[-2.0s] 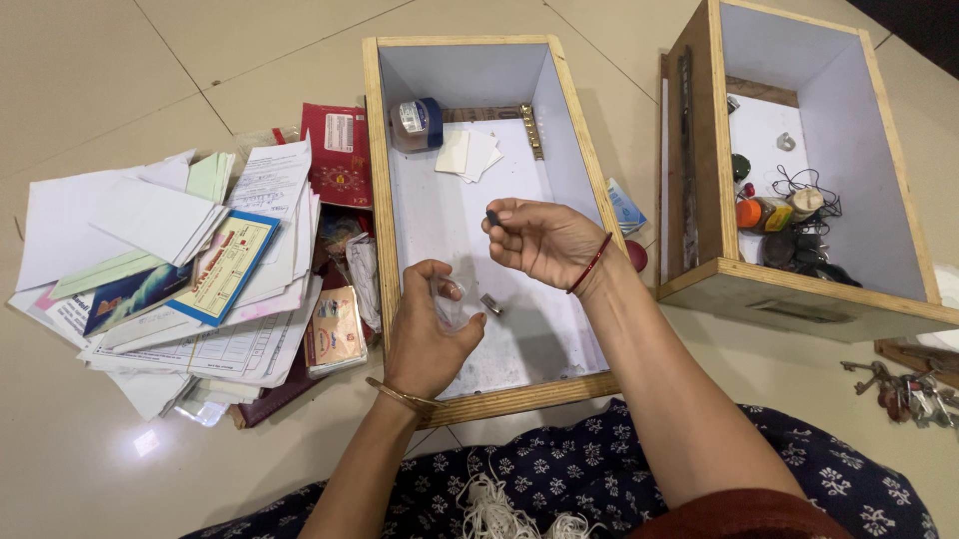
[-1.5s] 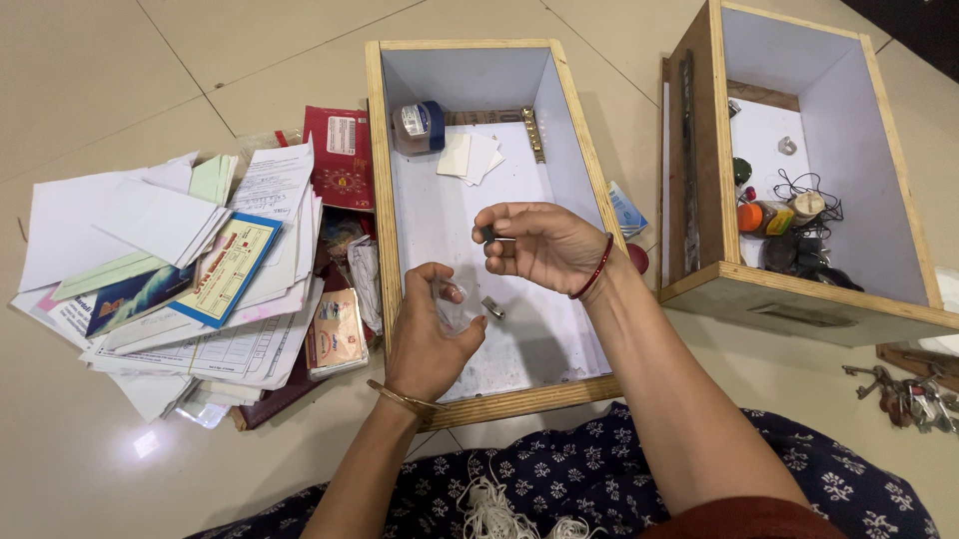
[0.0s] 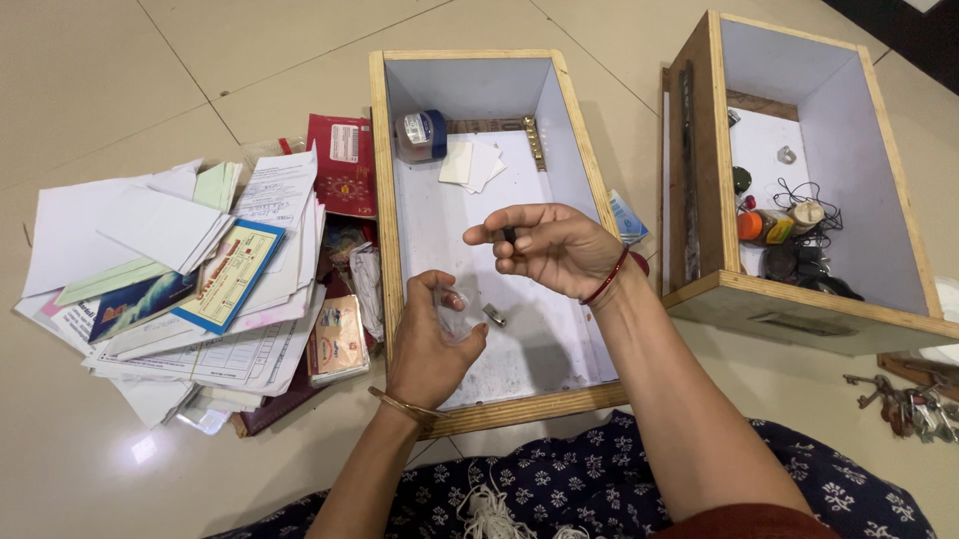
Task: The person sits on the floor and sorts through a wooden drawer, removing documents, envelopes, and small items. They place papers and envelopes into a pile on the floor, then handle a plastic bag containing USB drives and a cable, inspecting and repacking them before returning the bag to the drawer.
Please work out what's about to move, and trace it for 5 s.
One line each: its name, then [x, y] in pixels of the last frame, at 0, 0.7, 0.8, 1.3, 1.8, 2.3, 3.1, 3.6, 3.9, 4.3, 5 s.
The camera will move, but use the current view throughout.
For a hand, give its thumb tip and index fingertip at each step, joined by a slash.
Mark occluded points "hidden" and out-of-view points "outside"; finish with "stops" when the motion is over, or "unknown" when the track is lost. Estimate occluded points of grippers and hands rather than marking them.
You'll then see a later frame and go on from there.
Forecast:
small dark USB drive: [503, 235] [465, 280] [461, 284] hidden hidden hidden hidden hidden hidden hidden hidden
small silver USB drive: [494, 314] [494, 314] [494, 314] [494, 314] [494, 314] [498, 314] [496, 290] hidden hidden hidden hidden
clear plastic bag of USB drives and cable: [456, 314] [455, 313] [454, 314] [457, 311] [457, 310] [457, 313] [456, 311] [459, 315] [450, 318] [456, 311] [515, 344]
left hand: [486, 329]/[447, 283] [487, 327]/[444, 278] [488, 326]/[445, 278] [484, 328]/[446, 281] [485, 326]/[447, 278] [484, 328]/[446, 282] [484, 327]/[446, 280] [487, 325]/[446, 279] [474, 310]/[434, 268] [497, 300]/[423, 250] [503, 321]/[506, 316]
right hand: [523, 244]/[493, 224] [464, 302]/[449, 283] [466, 302]/[447, 283] [520, 283]/[509, 267] [497, 330]/[511, 312] [514, 322]/[511, 314] [501, 286]/[498, 283] [469, 283]/[464, 274] [491, 326]/[471, 267] [475, 321]/[465, 290] [559, 270]/[537, 266]

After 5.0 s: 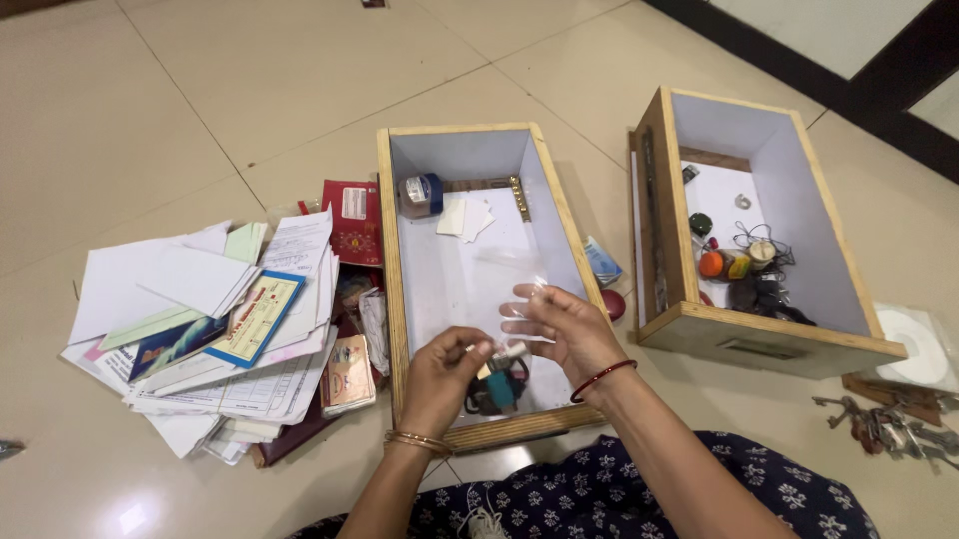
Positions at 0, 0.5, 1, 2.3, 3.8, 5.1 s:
clear plastic bag of USB drives and cable: [499, 367] [485, 363] [489, 340] [477, 352] [508, 357] [486, 346]
left hand: [488, 347]/[490, 343] [471, 336]/[473, 340] [479, 334]/[482, 325] [473, 334]/[474, 331] [500, 370]/[499, 349] [485, 359]/[471, 325]
right hand: [533, 299]/[516, 297] [500, 329]/[493, 327] [503, 319]/[497, 311] [489, 333]/[494, 331] [556, 271]/[540, 275] [512, 324]/[504, 339]

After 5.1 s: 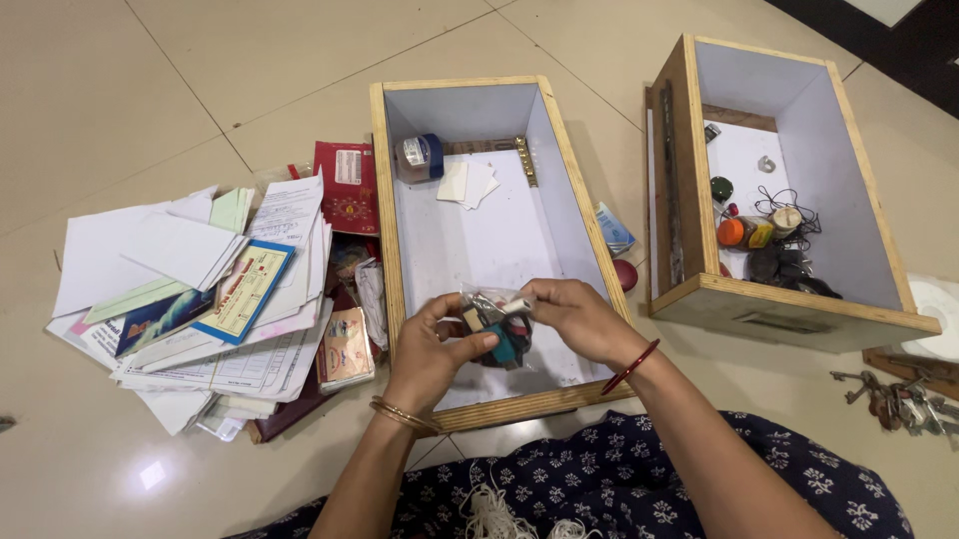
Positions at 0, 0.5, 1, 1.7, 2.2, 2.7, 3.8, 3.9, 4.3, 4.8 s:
clear plastic bag of USB drives and cable: [496, 326] [480, 308] [479, 302] [582, 235] [634, 244] [617, 228] [631, 224] stops
bunch of small white paper cards: [468, 183] [468, 183] [468, 183] [468, 183] [468, 183] [468, 183] [468, 183] [468, 183] [467, 173] [490, 189]
left hand: [494, 340]/[480, 304] [480, 314]/[462, 299] [480, 325]/[448, 282] [469, 322]/[445, 282] [465, 338]/[445, 294] [465, 343]/[445, 288] [433, 273]/[423, 225] stops
right hand: [524, 304]/[514, 319] [495, 328]/[492, 297] [497, 318]/[498, 280] [589, 250]/[602, 217] [638, 249]/[657, 229] [624, 228]/[632, 215] [479, 232]/[498, 193] [479, 217]/[507, 179] [460, 196]/[506, 167] [485, 203]/[507, 192]

